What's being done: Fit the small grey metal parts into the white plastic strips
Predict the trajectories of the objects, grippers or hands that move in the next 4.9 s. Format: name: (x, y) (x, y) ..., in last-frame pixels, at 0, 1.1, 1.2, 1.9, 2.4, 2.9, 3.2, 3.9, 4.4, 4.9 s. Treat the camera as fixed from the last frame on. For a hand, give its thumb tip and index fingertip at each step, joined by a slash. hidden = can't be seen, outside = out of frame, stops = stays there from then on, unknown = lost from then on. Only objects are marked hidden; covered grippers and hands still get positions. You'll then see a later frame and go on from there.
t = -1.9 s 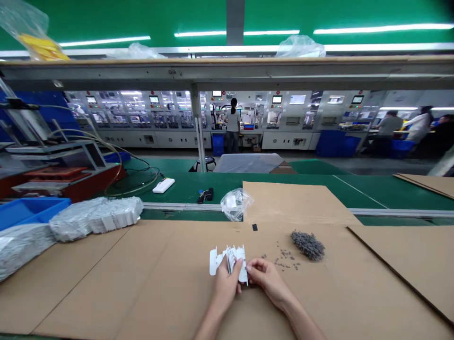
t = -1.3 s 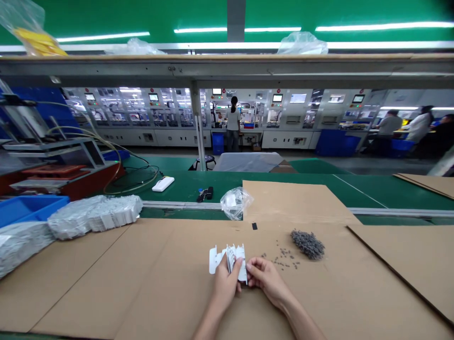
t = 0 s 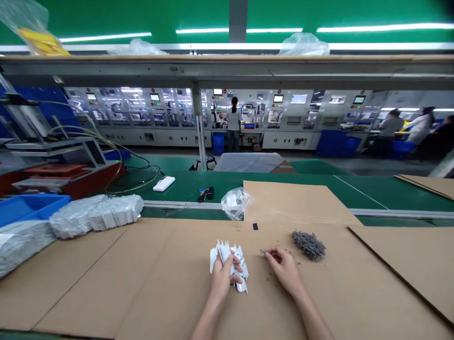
handful of white plastic strips: (226, 257) (227, 257) (227, 257) (225, 256) (225, 256) (235, 262) (233, 258) (236, 260) stops
left hand: (234, 254)/(233, 253) (237, 256)/(235, 255) (236, 256)/(235, 254) (233, 254)/(232, 253) (234, 254)/(232, 252) (247, 261)/(244, 264) (243, 259)/(242, 264) (242, 257)/(240, 256) (245, 260)/(244, 257) (242, 259)/(241, 261)
right hand: (268, 252)/(267, 254) (270, 252)/(266, 250) (270, 252)/(267, 248) (270, 255)/(268, 256) (250, 262)/(246, 264) (250, 267)/(249, 267) (251, 265)/(248, 261) (251, 263)/(249, 266) (252, 260)/(251, 260) (249, 263)/(249, 268)

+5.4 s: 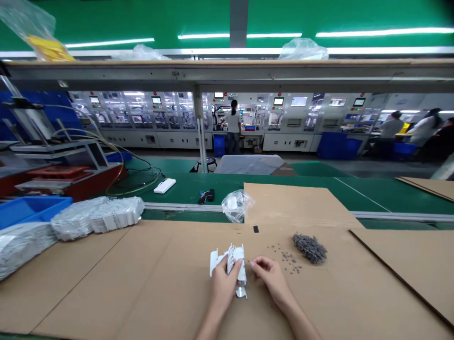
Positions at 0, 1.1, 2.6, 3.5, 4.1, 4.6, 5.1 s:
left hand: (241, 262)/(238, 267) (243, 261)/(243, 262) (250, 269)/(248, 264) (247, 266)/(242, 257) stops

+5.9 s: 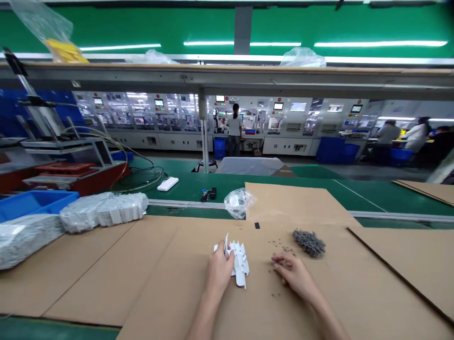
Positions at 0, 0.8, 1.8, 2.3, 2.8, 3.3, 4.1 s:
handful of white plastic strips: (227, 247) (246, 246) (248, 246) (251, 246) (257, 249) (259, 252) (257, 253)
left hand: (231, 252)/(231, 251) (258, 248)/(258, 252) (259, 250)/(260, 254) (261, 247)/(259, 246) (261, 248)/(260, 252) (263, 251)/(263, 255) (260, 251)/(260, 257)
right hand: (274, 263)/(272, 261) (264, 255)/(260, 254) (267, 252)/(264, 254) (270, 250)/(267, 251) (270, 252)/(267, 254) (270, 250)/(269, 250) (266, 254)/(266, 259)

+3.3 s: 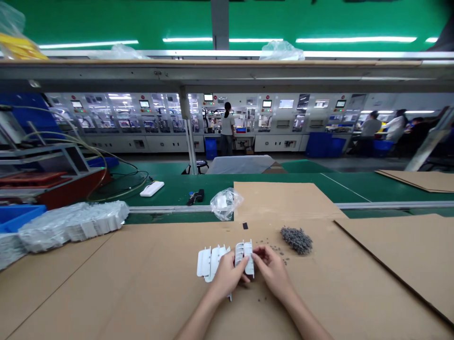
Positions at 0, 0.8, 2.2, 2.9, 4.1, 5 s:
handful of white plastic strips: (244, 257) (242, 257) (280, 329) (234, 251) (237, 253) (242, 258)
left hand: (248, 255)/(249, 259) (245, 256)/(246, 261) outside/(293, 337) (246, 251)/(247, 258) (245, 251)/(245, 258) (243, 250)/(246, 254)
right hand: (255, 254)/(254, 253) (252, 258)/(252, 263) (268, 241)/(268, 245) (255, 256)/(251, 252) (254, 259)/(251, 259) (250, 258)/(248, 257)

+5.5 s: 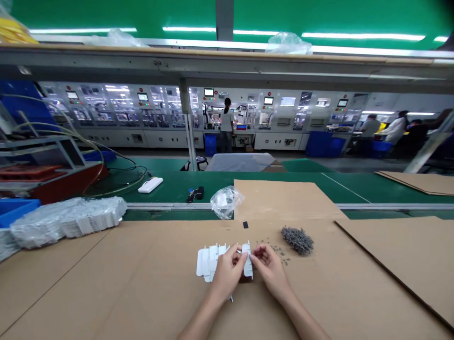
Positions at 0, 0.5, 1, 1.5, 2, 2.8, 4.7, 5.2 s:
handful of white plastic strips: (245, 260) (243, 257) (236, 256) (229, 263) (238, 260) (227, 271) hidden hidden
pile of white plastic strips: (211, 263) (211, 263) (211, 263) (227, 279) (242, 278) (237, 285) hidden hidden
wrapped bundle of white strips: (96, 214) (96, 214) (96, 214) (96, 214) (96, 214) (96, 214) (93, 218) (166, 235)
left hand: (247, 254)/(248, 256) (244, 252)/(246, 253) (234, 248)/(234, 250) (230, 257)/(218, 247) (241, 256)/(234, 240) (237, 269)/(229, 256) (112, 217)/(113, 223) (170, 227)/(171, 237)
right hand: (253, 256)/(255, 253) (251, 257)/(249, 260) (258, 252)/(254, 254) (240, 268)/(236, 255) (248, 255)/(245, 249) (254, 259)/(250, 260) unknown

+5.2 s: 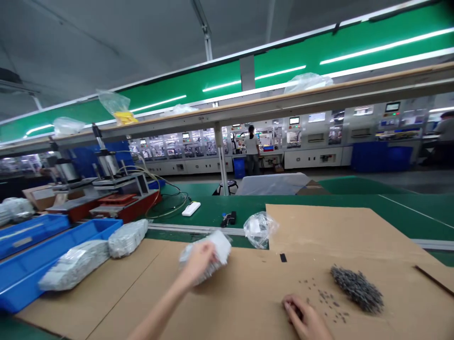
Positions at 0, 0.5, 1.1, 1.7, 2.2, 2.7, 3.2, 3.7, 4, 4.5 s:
wrapped bundle of white strips: (207, 256) (230, 278) (236, 287) (237, 285) (238, 286) (238, 284) (242, 280) (242, 279) (243, 279) (234, 287)
left hand: (212, 249)/(213, 259) (228, 298)/(227, 251) (230, 275)/(233, 259) (232, 263)/(234, 265) (231, 256)/(235, 261) (235, 258)/(236, 263) (241, 264)/(235, 264) (247, 272)/(244, 286) (246, 287)/(245, 302) (222, 303)/(223, 316)
right hand: (286, 303)/(284, 309) (287, 304)/(284, 307) (239, 289)/(244, 252) unknown

